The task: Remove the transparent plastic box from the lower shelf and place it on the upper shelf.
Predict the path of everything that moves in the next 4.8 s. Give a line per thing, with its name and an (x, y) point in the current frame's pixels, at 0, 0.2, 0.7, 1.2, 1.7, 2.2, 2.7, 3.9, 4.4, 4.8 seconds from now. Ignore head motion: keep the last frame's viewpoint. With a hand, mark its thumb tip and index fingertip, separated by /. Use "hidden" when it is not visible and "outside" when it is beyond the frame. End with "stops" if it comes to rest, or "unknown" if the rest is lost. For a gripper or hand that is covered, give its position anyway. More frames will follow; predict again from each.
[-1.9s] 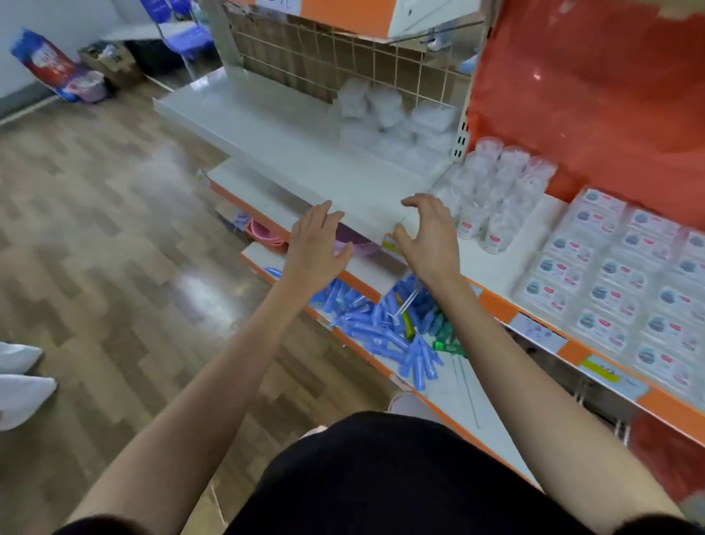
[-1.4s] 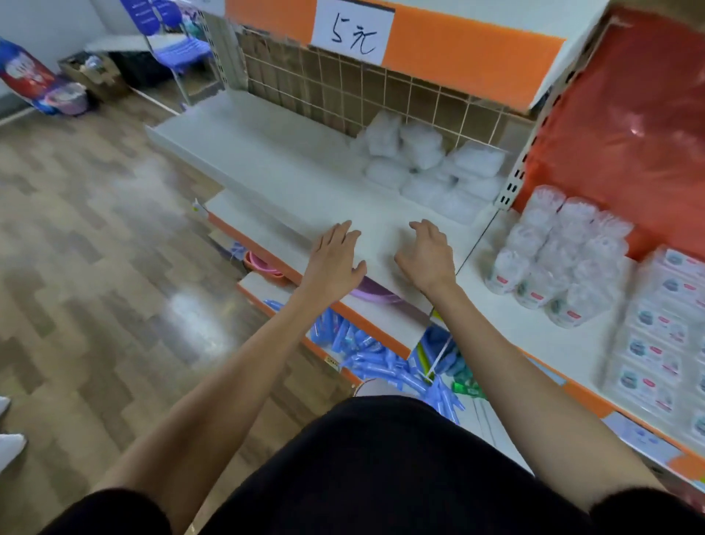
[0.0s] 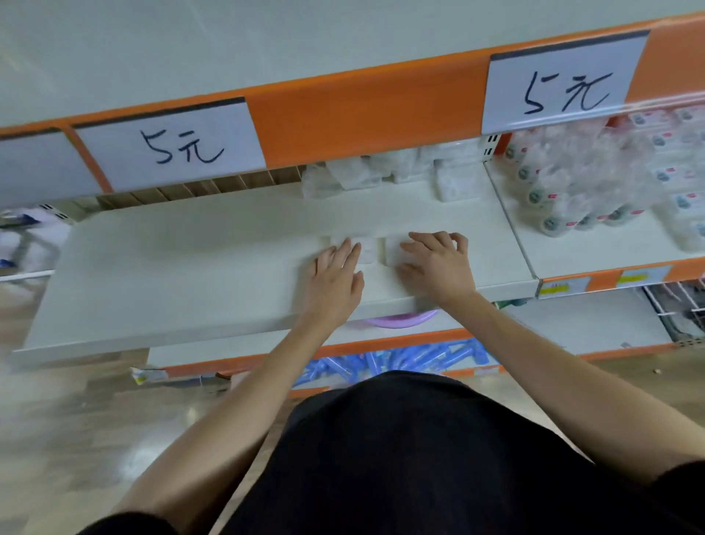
transparent plastic box with label: (355, 249) (352, 266) (364, 269) (545, 262) outside outside outside outside outside outside
transparent plastic box with label: (402, 249) (402, 263) (417, 263) (603, 252) outside outside outside outside stops
left hand: (356, 274)/(353, 247) (352, 291)/(347, 266) (366, 287)/(356, 246) (547, 284)/(530, 228) outside outside outside outside outside outside
right hand: (406, 273)/(408, 256) (406, 287)/(409, 266) (420, 275)/(419, 248) (598, 276)/(610, 242) outside outside outside outside outside outside

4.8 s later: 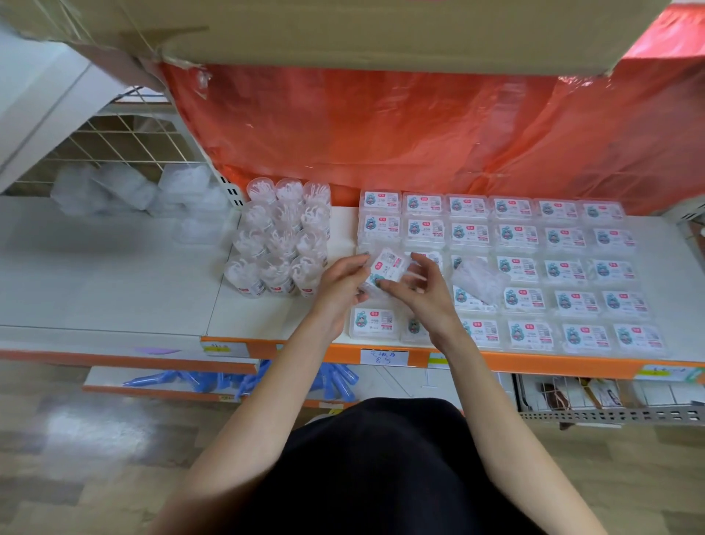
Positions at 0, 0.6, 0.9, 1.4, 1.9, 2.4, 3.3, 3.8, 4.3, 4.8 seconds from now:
transparent plastic box with label: (384, 271) (413, 258) (383, 256) (375, 255) stops
transparent plastic box with label: (477, 279) (477, 279) (477, 279) (477, 279) (476, 273) (442, 281) (408, 271) (414, 272) (417, 274) (418, 281)
left hand: (368, 268)/(371, 257) (375, 285)/(369, 261) (378, 304)/(367, 274) (376, 306)/(367, 277) (385, 297)/(382, 283) (407, 273)/(411, 277) (375, 253)/(389, 265) (397, 281)/(392, 254) (401, 273)/(398, 249) (392, 273)/(402, 261)
right hand: (382, 283)/(410, 255) (407, 271)/(424, 251) (381, 271)/(392, 249) (379, 272)/(387, 251) (461, 282)/(487, 259) (437, 299)/(451, 266) (425, 284)/(431, 259) (442, 292)/(431, 269) (431, 271)/(430, 260) (414, 311)/(431, 255)

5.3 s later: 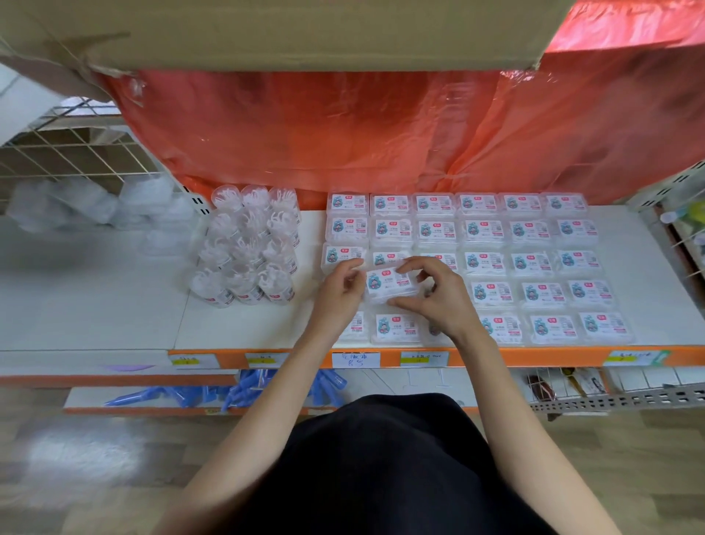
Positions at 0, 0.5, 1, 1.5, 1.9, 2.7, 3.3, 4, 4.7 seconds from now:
transparent plastic box with label: (391, 282) (392, 260) stops
transparent plastic box with green-figure label: (34, 205) (34, 205) (34, 205) (34, 205) (34, 205) (34, 205) (34, 205) (44, 212) (10, 218)
transparent plastic box with label: (167, 240) (167, 240) (167, 240) (167, 240) (167, 240) (167, 240) (157, 247) (107, 262) (92, 269)
left hand: (361, 272)/(364, 259) (370, 313)/(370, 290) (370, 311)/(370, 287) (310, 301)/(294, 272) (177, 351)/(151, 326) (31, 346)/(12, 312) (1, 283)/outside (24, 214)/(33, 184) (3, 247)/(7, 201)
right hand: (390, 301)/(400, 274) (395, 281)/(403, 260) (400, 280)/(402, 257) (346, 288)/(342, 266) (215, 327)/(206, 295) (97, 316)/(113, 274) (106, 275)/(134, 243) (79, 280)/(92, 253) (73, 288)/(85, 258)

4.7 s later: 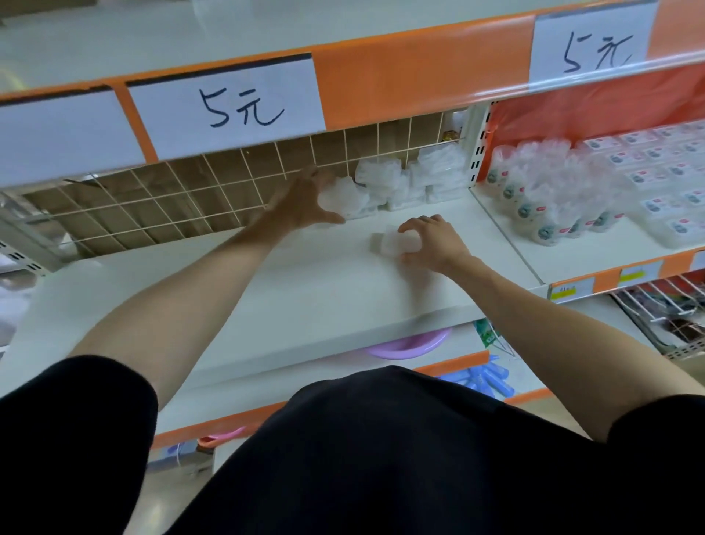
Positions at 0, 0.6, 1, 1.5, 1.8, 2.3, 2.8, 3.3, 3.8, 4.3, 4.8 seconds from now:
transparent plastic box with green-figure label: (343, 197) (345, 251) (434, 262) (617, 240) (700, 202) outside outside outside outside outside outside
transparent plastic box with label: (400, 243) (405, 252) (494, 245) (666, 234) outside outside outside outside stops
left hand: (343, 225)/(329, 185) (348, 275)/(334, 239) (433, 286)/(419, 244) (624, 268)/(595, 224) (704, 227)/(677, 183) outside outside outside outside outside outside
right hand: (403, 258)/(401, 230) (409, 272)/(411, 228) (506, 268)/(505, 218) (697, 258)/(702, 209) outside outside outside outside outside outside outside

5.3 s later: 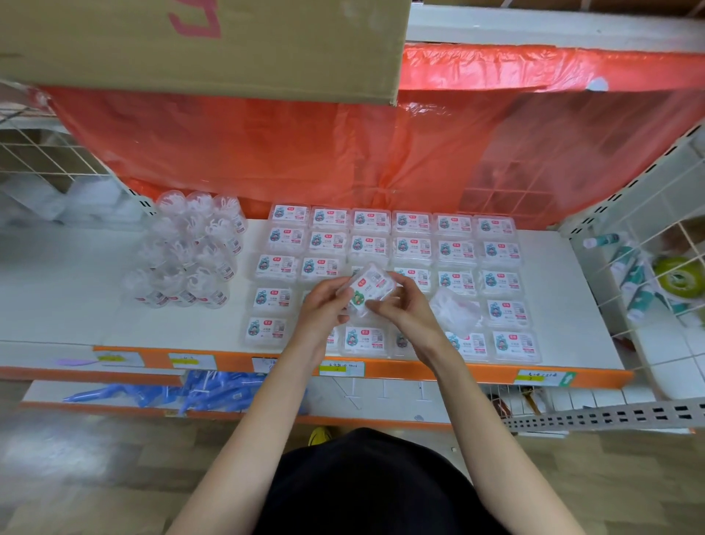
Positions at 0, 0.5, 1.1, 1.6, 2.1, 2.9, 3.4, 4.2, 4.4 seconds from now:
transparent plastic box with green-figure label: (369, 289) (376, 287) (365, 273) stops
transparent plastic box with label: (456, 311) (456, 311) (456, 311) (436, 296) (439, 305) (378, 300) (372, 304) (392, 301) (393, 304)
left hand: (350, 290)/(354, 279) (337, 295)/(337, 282) (345, 324)/(340, 308) (360, 322)/(358, 302) (378, 313)/(377, 304) (360, 296)/(361, 295) (349, 282)/(357, 291) (373, 298)/(371, 289) (376, 301)/(378, 290)
right hand: (365, 306)/(381, 277) (370, 302)/(385, 271) (366, 288)/(375, 269) (410, 301)/(423, 279) (432, 327)/(451, 291) (393, 297)/(399, 284) (389, 313)/(385, 293) (402, 311)/(407, 290) (399, 318)/(412, 290)

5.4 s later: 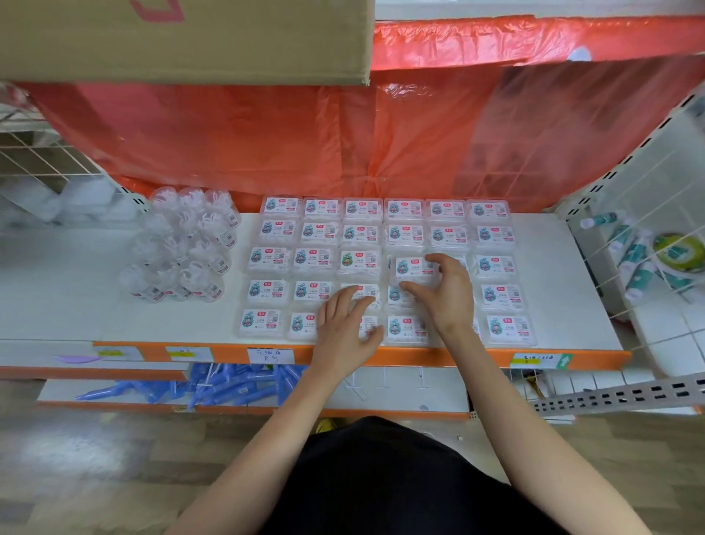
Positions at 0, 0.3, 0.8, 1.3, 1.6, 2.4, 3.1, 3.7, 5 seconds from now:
transparent plastic box: (31, 199) (31, 199) (31, 199) (31, 199) (31, 199) (31, 199) (21, 195) outside outside
left hand: (380, 325)/(371, 299) (380, 326)/(371, 299) (373, 318)/(366, 294) (218, 320)/(205, 296) (51, 352)/(34, 323) outside outside outside outside
right hand: (402, 282)/(426, 258) (397, 273)/(418, 257) (407, 270)/(410, 258) (253, 311)/(249, 295) (84, 328)/(83, 307) outside (15, 206)/(14, 185) outside outside

